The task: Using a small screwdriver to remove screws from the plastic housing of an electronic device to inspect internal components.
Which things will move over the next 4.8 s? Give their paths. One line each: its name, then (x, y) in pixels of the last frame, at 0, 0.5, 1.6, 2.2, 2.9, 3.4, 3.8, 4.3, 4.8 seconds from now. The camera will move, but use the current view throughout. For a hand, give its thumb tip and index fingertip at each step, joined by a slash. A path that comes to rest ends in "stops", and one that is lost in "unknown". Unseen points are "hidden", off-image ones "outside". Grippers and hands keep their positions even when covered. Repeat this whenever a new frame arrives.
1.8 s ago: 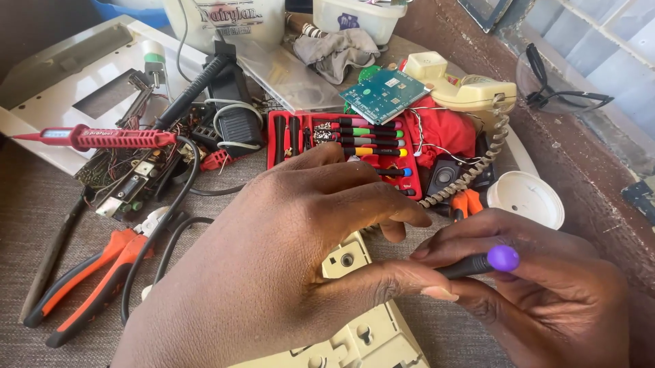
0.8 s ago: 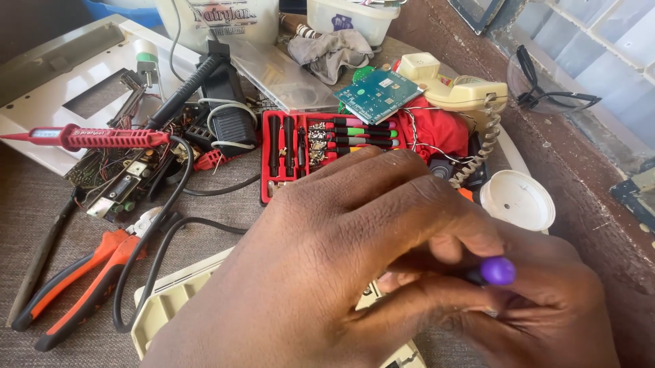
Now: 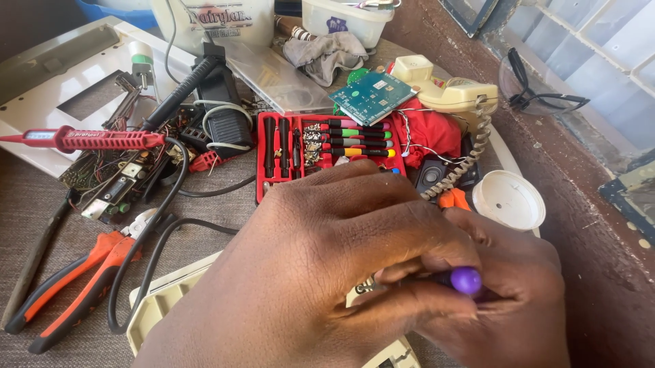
small black screwdriver with purple cap: (452, 279) (452, 273) (437, 248) (419, 231) (418, 228) (417, 243) (410, 233) (409, 231) (416, 243)
left hand: (451, 283)/(464, 259) (482, 284)/(484, 259) (471, 295)/(492, 239) (465, 257)/(464, 223) (471, 268)/(442, 215) (465, 274)/(465, 234) (455, 270)/(424, 232) (456, 266)/(430, 230) (480, 284)/(463, 230)
right hand: (378, 275)/(395, 276) (423, 280)/(374, 274) (396, 303)/(358, 252) (392, 301)/(374, 261) (408, 280)/(385, 273) (400, 288)/(375, 268) (378, 300)/(380, 283) (382, 293)/(387, 276) (401, 287)/(371, 277)

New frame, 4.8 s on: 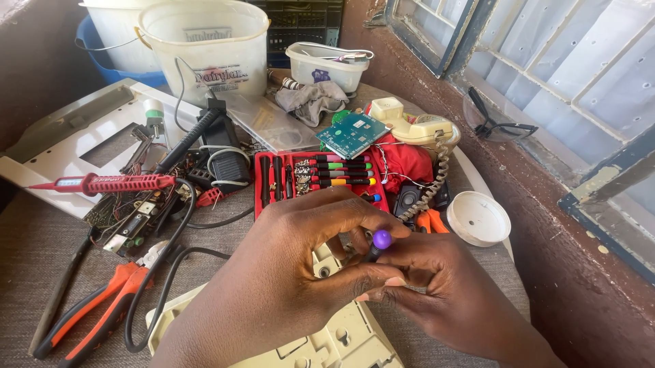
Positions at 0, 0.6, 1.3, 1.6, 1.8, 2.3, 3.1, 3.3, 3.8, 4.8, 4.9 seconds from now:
small black screwdriver with purple cap: (375, 252) (378, 256) (359, 247) (364, 247) (365, 250) (367, 258) (383, 235) (365, 205) (350, 184) (344, 181) (345, 183)
left hand: (408, 274)/(402, 239) (389, 292)/(390, 266) (398, 272)/(373, 253) (400, 281)/(379, 254) (400, 279)/(371, 256) (392, 284)/(376, 262) (383, 253)/(376, 244) (368, 222)/(357, 213) (351, 198)/(346, 191) (348, 194)/(339, 197) (348, 195)/(339, 196)
right hand: (368, 290)/(348, 286) (368, 296)/(354, 284) (352, 304)/(345, 287) (350, 302)/(347, 294) (352, 298)/(343, 289) (346, 295)/(355, 296) (355, 303)/(342, 266) (350, 298)/(366, 305) (347, 304)/(360, 300) (401, 276)/(407, 262) (400, 278)/(407, 264)

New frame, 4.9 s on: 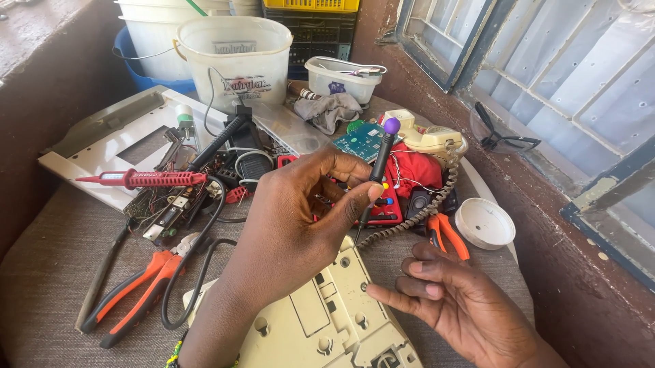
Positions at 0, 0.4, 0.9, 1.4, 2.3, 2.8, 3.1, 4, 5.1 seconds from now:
small black screwdriver with purple cap: (376, 177) (408, 228) (420, 257) (401, 263) (397, 252) (405, 272) (402, 264) (379, 278) (368, 282)
left hand: (379, 187)/(370, 188) (407, 243)/(404, 236) (361, 232)/(377, 215) (343, 247)/(332, 256) (347, 247)/(341, 255) (345, 245)/(346, 250) (347, 244)/(344, 249) (346, 247)/(348, 248) (347, 247)/(349, 247)
right hand: (415, 270)/(421, 258) (437, 277)/(429, 234) (427, 257)/(412, 256) (415, 272)/(405, 251) (403, 247)/(409, 267) (385, 291)/(354, 250) (401, 276)/(364, 244) (439, 261)/(381, 293) (415, 257)/(381, 282)

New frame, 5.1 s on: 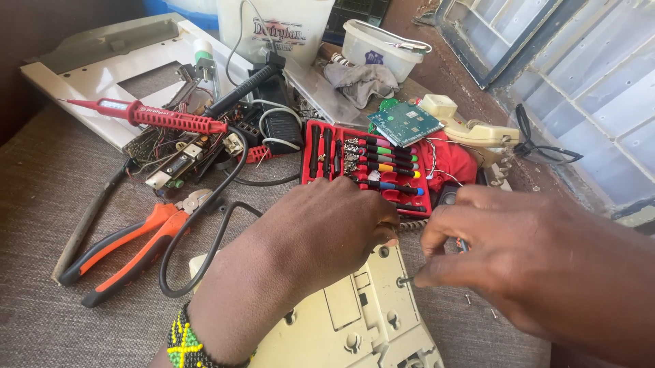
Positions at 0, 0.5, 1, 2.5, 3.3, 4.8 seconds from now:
small black screwdriver with purple cap: (411, 279) (418, 275) (417, 281) (416, 278) (432, 279) (412, 281)
right hand: (473, 259)/(427, 282) (476, 243)/(441, 276) (458, 262)/(423, 274) (467, 266)/(435, 272) (448, 269)/(443, 300) (427, 286)/(451, 277)

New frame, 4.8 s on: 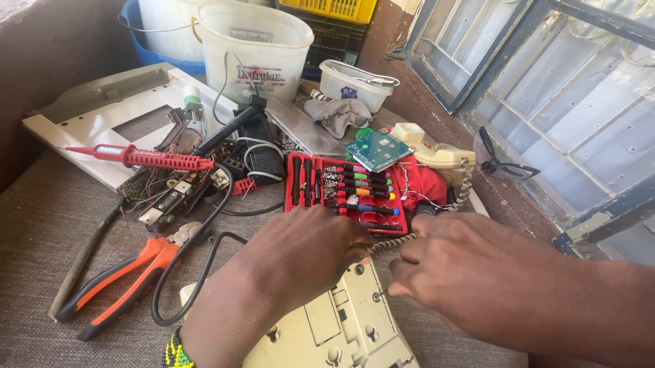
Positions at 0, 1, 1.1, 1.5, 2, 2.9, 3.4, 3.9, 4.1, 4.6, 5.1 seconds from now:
small black screwdriver with purple cap: (385, 292) (388, 288) (393, 285) (413, 271) (438, 255) (386, 292) (395, 287) (405, 282) hidden hidden hidden
left hand: (365, 252)/(365, 254) (370, 253)/(366, 251) (369, 252)/(366, 252) (365, 251)/(367, 255) (360, 252)/(361, 255) (362, 250)/(367, 252) (356, 245)/(346, 254) (349, 242)/(312, 241) (347, 242)/(314, 245) (356, 247)/(356, 243) (355, 245)/(357, 242)
right hand: (398, 295)/(419, 286) (407, 288)/(433, 284) (410, 292)/(425, 299) (416, 284)/(418, 298) (441, 280)/(437, 285) (437, 286)/(431, 300) (395, 304)/(421, 305) (404, 294)/(388, 298) (436, 287)/(390, 288) (430, 271)/(428, 286) (417, 278)/(422, 299)

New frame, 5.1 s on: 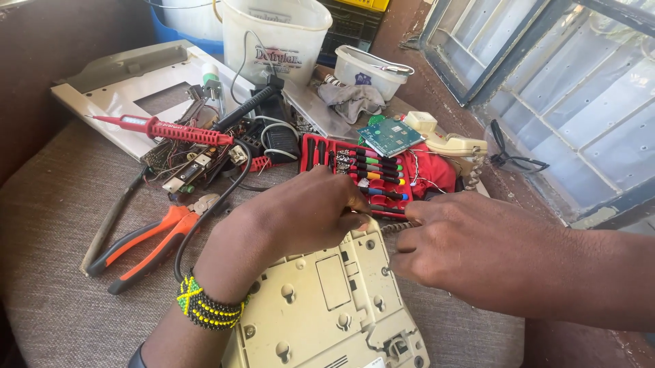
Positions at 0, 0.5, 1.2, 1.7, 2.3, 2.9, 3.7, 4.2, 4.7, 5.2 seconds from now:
small black screwdriver with purple cap: hidden hidden (395, 264) (465, 216) (457, 213) (437, 238) (416, 264) (396, 269) (395, 268) hidden
left hand: (369, 219)/(369, 219) (368, 219)/(367, 223) (369, 220)/(368, 222) (368, 218)/(356, 230) (368, 220)/(352, 234) (368, 223)/(364, 225) stops
right hand: (425, 253)/(429, 272) (431, 257)/(429, 270) (420, 265)/(431, 265) (398, 268)/(426, 278) (394, 272)/(425, 278) (453, 262)/(432, 262) (475, 262)/(487, 275) (432, 257)/(450, 269) (439, 250)/(441, 261) (402, 261)/(437, 273)

